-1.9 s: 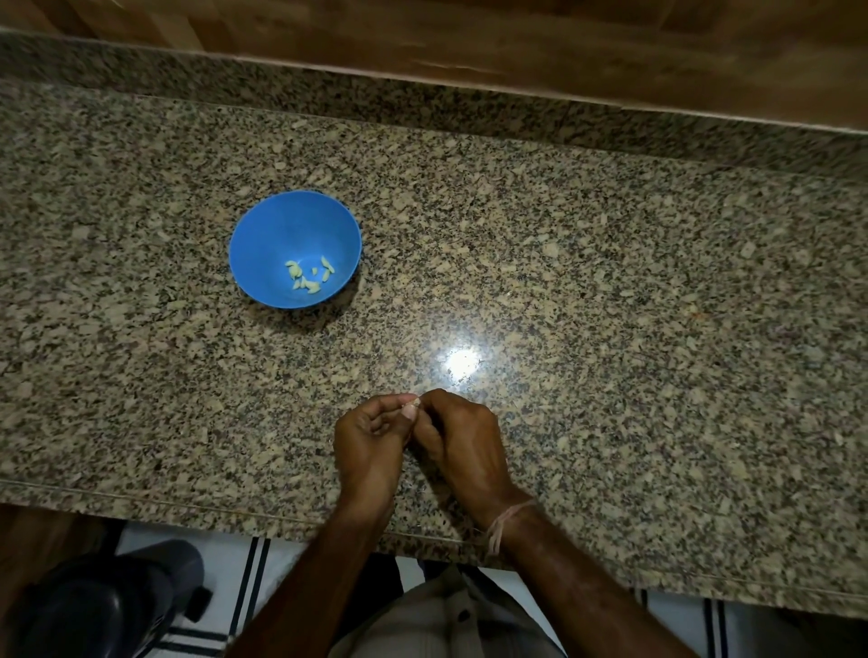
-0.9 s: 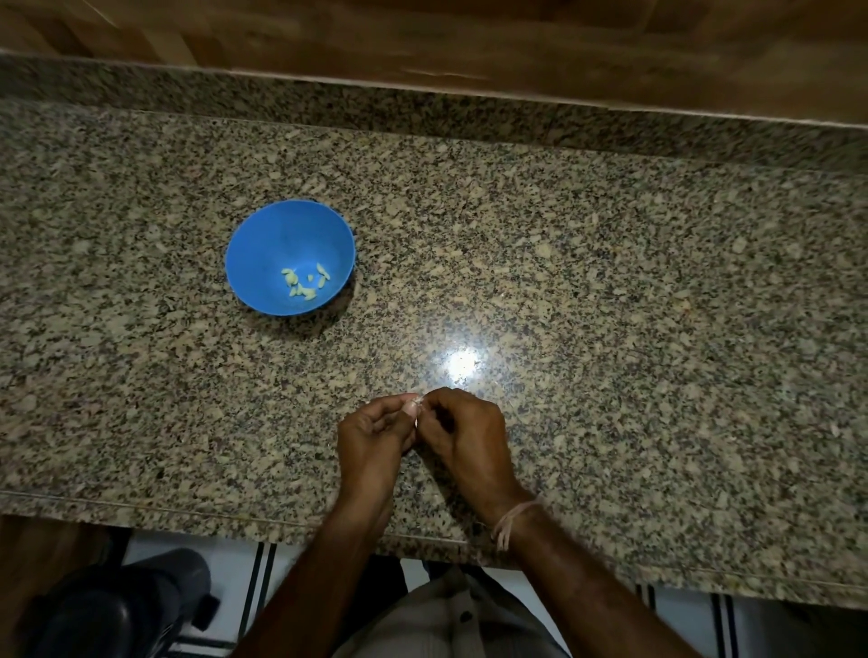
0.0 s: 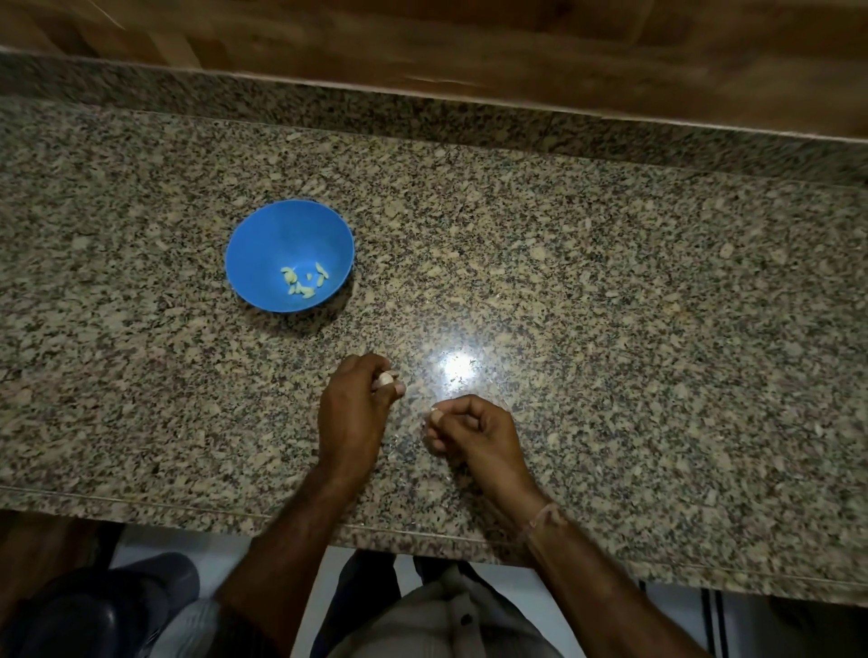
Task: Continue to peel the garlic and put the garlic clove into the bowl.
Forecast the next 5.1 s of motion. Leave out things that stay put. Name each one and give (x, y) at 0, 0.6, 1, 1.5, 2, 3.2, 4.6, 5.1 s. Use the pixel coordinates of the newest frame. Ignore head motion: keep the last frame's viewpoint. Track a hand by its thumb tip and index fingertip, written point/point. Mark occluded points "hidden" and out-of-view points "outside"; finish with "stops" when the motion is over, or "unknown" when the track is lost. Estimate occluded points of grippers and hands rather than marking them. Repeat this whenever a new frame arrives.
garlic bulb remnant with stem: (385, 380) (378, 346) stops
garlic clove: (435, 412) (417, 449) (404, 460) (405, 455) (417, 433) stops
left hand: (399, 382)/(390, 367) (408, 447)/(413, 446) (396, 456)/(401, 455) (401, 451)/(406, 452) (397, 437)/(405, 439) (404, 434)/(410, 428) (409, 431)/(410, 417) (414, 431)/(419, 427)
right hand: (437, 415)/(435, 418) (421, 455)/(421, 446) (413, 458)/(408, 454) (417, 452)/(407, 453) (420, 435)/(416, 434) (425, 440)/(421, 442) (423, 438)/(417, 419) (427, 437)/(426, 427)

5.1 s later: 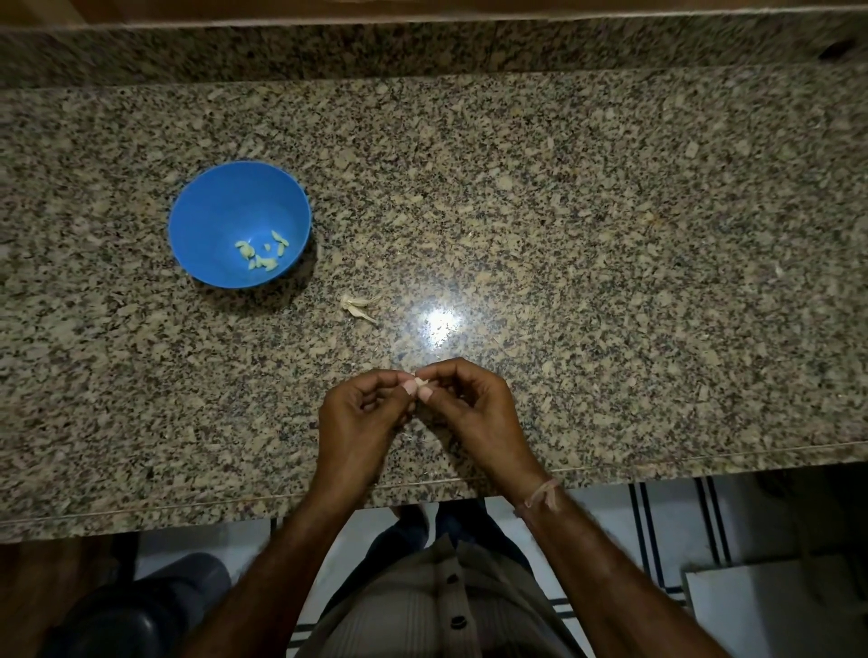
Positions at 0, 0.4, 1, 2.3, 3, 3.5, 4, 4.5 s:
garlic clove: (418, 385) (416, 394) (419, 386) (414, 373) (414, 374) (418, 369) (400, 375) (388, 377)
left hand: (410, 384)/(415, 379) (407, 394)/(412, 394) (411, 387)/(417, 384) (399, 381)/(407, 377) (403, 381)/(411, 379) (395, 376)/(390, 393) (392, 375)/(398, 367) (376, 383)/(383, 386)
right hand: (424, 387)/(422, 378) (422, 396)/(420, 388) (424, 388)/(420, 377) (423, 375)/(422, 369) (423, 378)/(418, 368) (424, 376)/(419, 369) (432, 380)/(421, 363) (397, 375)/(394, 370)

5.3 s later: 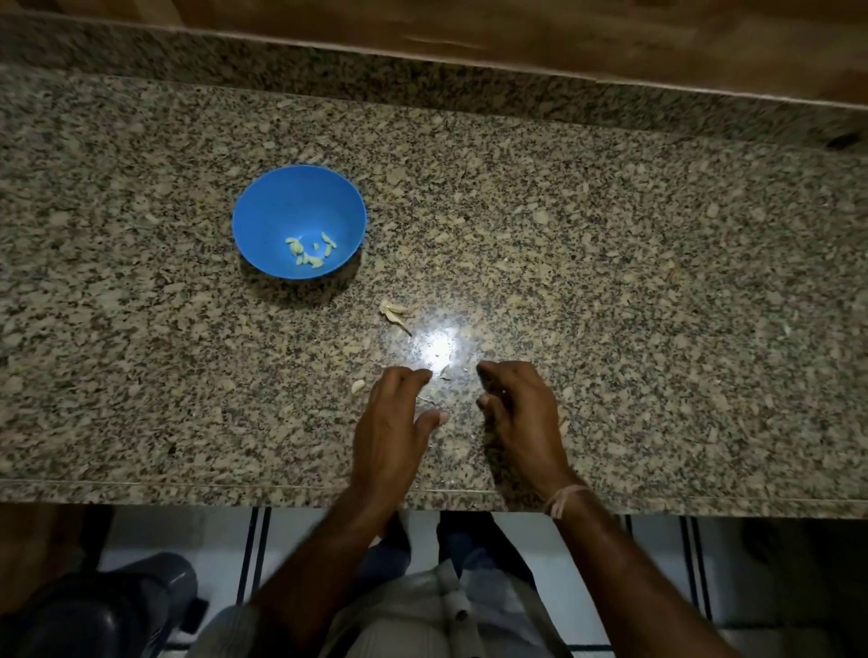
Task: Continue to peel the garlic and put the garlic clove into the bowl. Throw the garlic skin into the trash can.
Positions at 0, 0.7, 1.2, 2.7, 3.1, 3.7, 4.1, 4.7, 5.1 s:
garlic clove: (358, 385) (358, 385) (358, 385) hidden hidden hidden hidden hidden (354, 368)
garlic skin: (442, 418) (392, 418) (348, 448) hidden hidden hidden hidden hidden hidden
left hand: (441, 407)/(432, 377) (378, 413)/(383, 416) (339, 448)/(343, 451) unknown
right hand: (489, 392)/(483, 363) (448, 397)/(438, 397) (400, 421)/(398, 436) (79, 647)/(76, 647) (63, 647)/(63, 651) outside outside (391, 385)/(381, 362) (426, 365)/(428, 340)

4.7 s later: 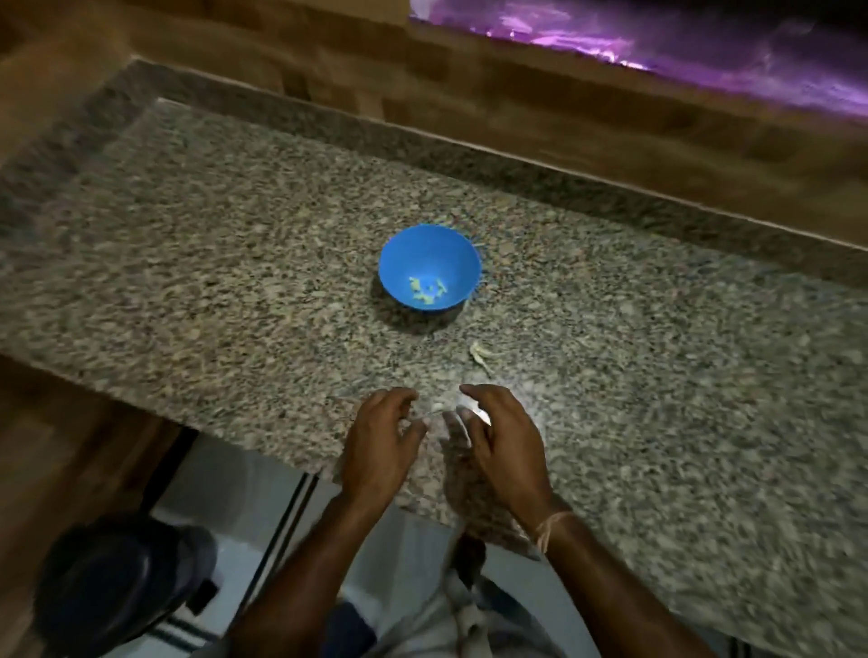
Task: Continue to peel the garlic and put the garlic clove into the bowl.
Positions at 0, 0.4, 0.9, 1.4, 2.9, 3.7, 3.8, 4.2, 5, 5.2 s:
garlic clove: hidden hidden hidden hidden (528, 409) (510, 450) (510, 450) (505, 449) (494, 447) (495, 439)
left hand: (421, 420)/(415, 395) (438, 388)/(445, 387) (440, 288)/(441, 268) (471, 362)/(471, 352) (477, 381)/(470, 367) (486, 441)/(484, 432) (486, 441)/(483, 433) (483, 441)/(482, 436) (489, 446)/(491, 453) (489, 433)/(487, 443)
right hand: (470, 410)/(464, 390) (497, 407)/(504, 385) (502, 388)/(507, 368) (490, 362)/(483, 356) (536, 404)/(521, 412) (512, 449)/(519, 462) (514, 451)/(518, 463) (516, 450)/(512, 456) (500, 449)/(501, 454) (497, 447)/(493, 455)

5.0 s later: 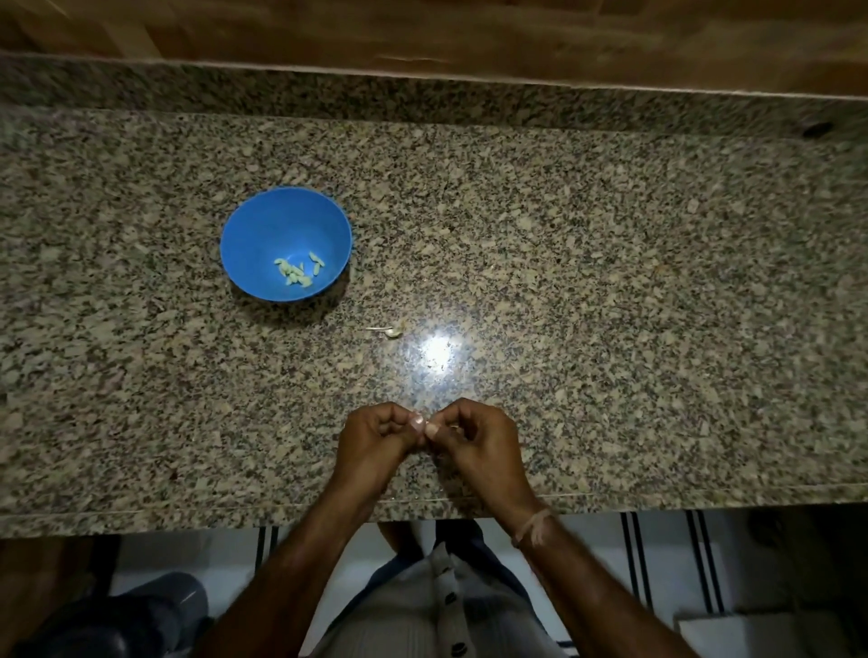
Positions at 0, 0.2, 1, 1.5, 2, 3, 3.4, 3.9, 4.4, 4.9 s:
garlic clove: (425, 425) (423, 416) (429, 410) (423, 410) (427, 403) (417, 409) (426, 403) (427, 399) (427, 397) (407, 402)
left hand: (420, 424)/(423, 433) (415, 412)/(415, 425) (420, 405)/(428, 405) (410, 405)/(419, 413) (419, 403)/(425, 401) (404, 391)/(412, 422) (410, 390)/(416, 422) (416, 390)/(414, 412) (413, 390)/(419, 418) (397, 398)/(412, 410)
right hand: (430, 425)/(433, 431) (427, 423)/(425, 435) (429, 416)/(429, 424) (424, 407)/(427, 429) (434, 400)/(431, 412) (427, 397)/(432, 421) (425, 395)/(434, 418) (426, 396)/(433, 418) (436, 386)/(438, 407) (437, 412)/(421, 397)

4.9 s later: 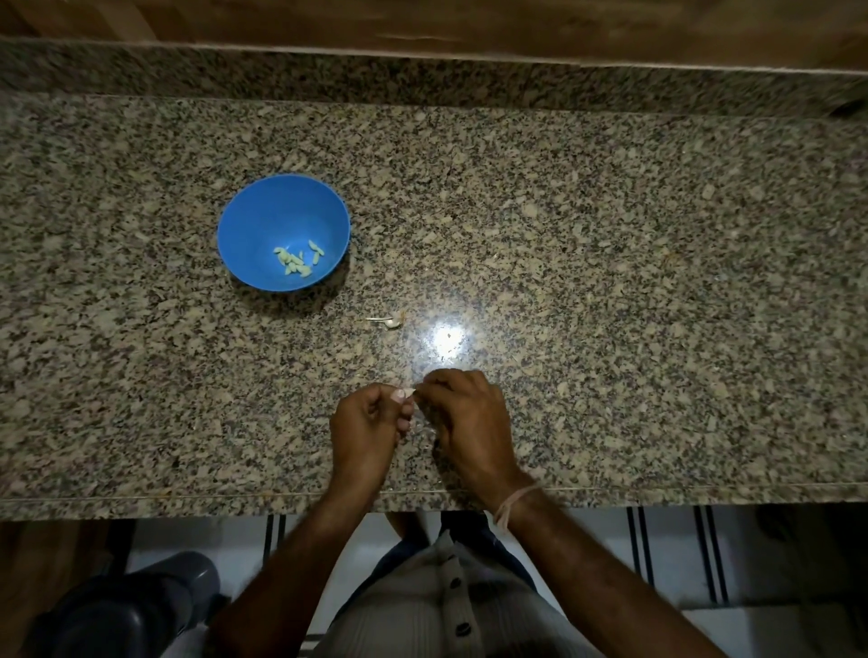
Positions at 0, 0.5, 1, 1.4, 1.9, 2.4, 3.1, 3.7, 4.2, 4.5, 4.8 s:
garlic clove: (406, 393) (420, 394) (417, 398) (410, 399) (417, 399) (421, 402) (421, 403) (415, 396) (420, 396) (420, 392) (416, 401)
left hand: (396, 390)/(411, 402) (409, 379)/(413, 413) (405, 381)/(400, 404) (405, 389)/(412, 411) (396, 390)/(403, 411) (410, 395)/(414, 400) (406, 400)/(411, 425) (399, 382)/(407, 410) (406, 380)/(406, 411) (408, 377)/(411, 412) (404, 380)/(404, 408)
right hand: (436, 404)/(420, 389) (426, 387)/(422, 408) (424, 390)/(422, 409) (425, 396)/(419, 400) (425, 401)/(422, 400) (428, 399)/(427, 408) (437, 393)/(435, 411) (431, 395)/(423, 388) (428, 399)/(427, 401) (435, 395)/(429, 391) (428, 393)/(424, 403)

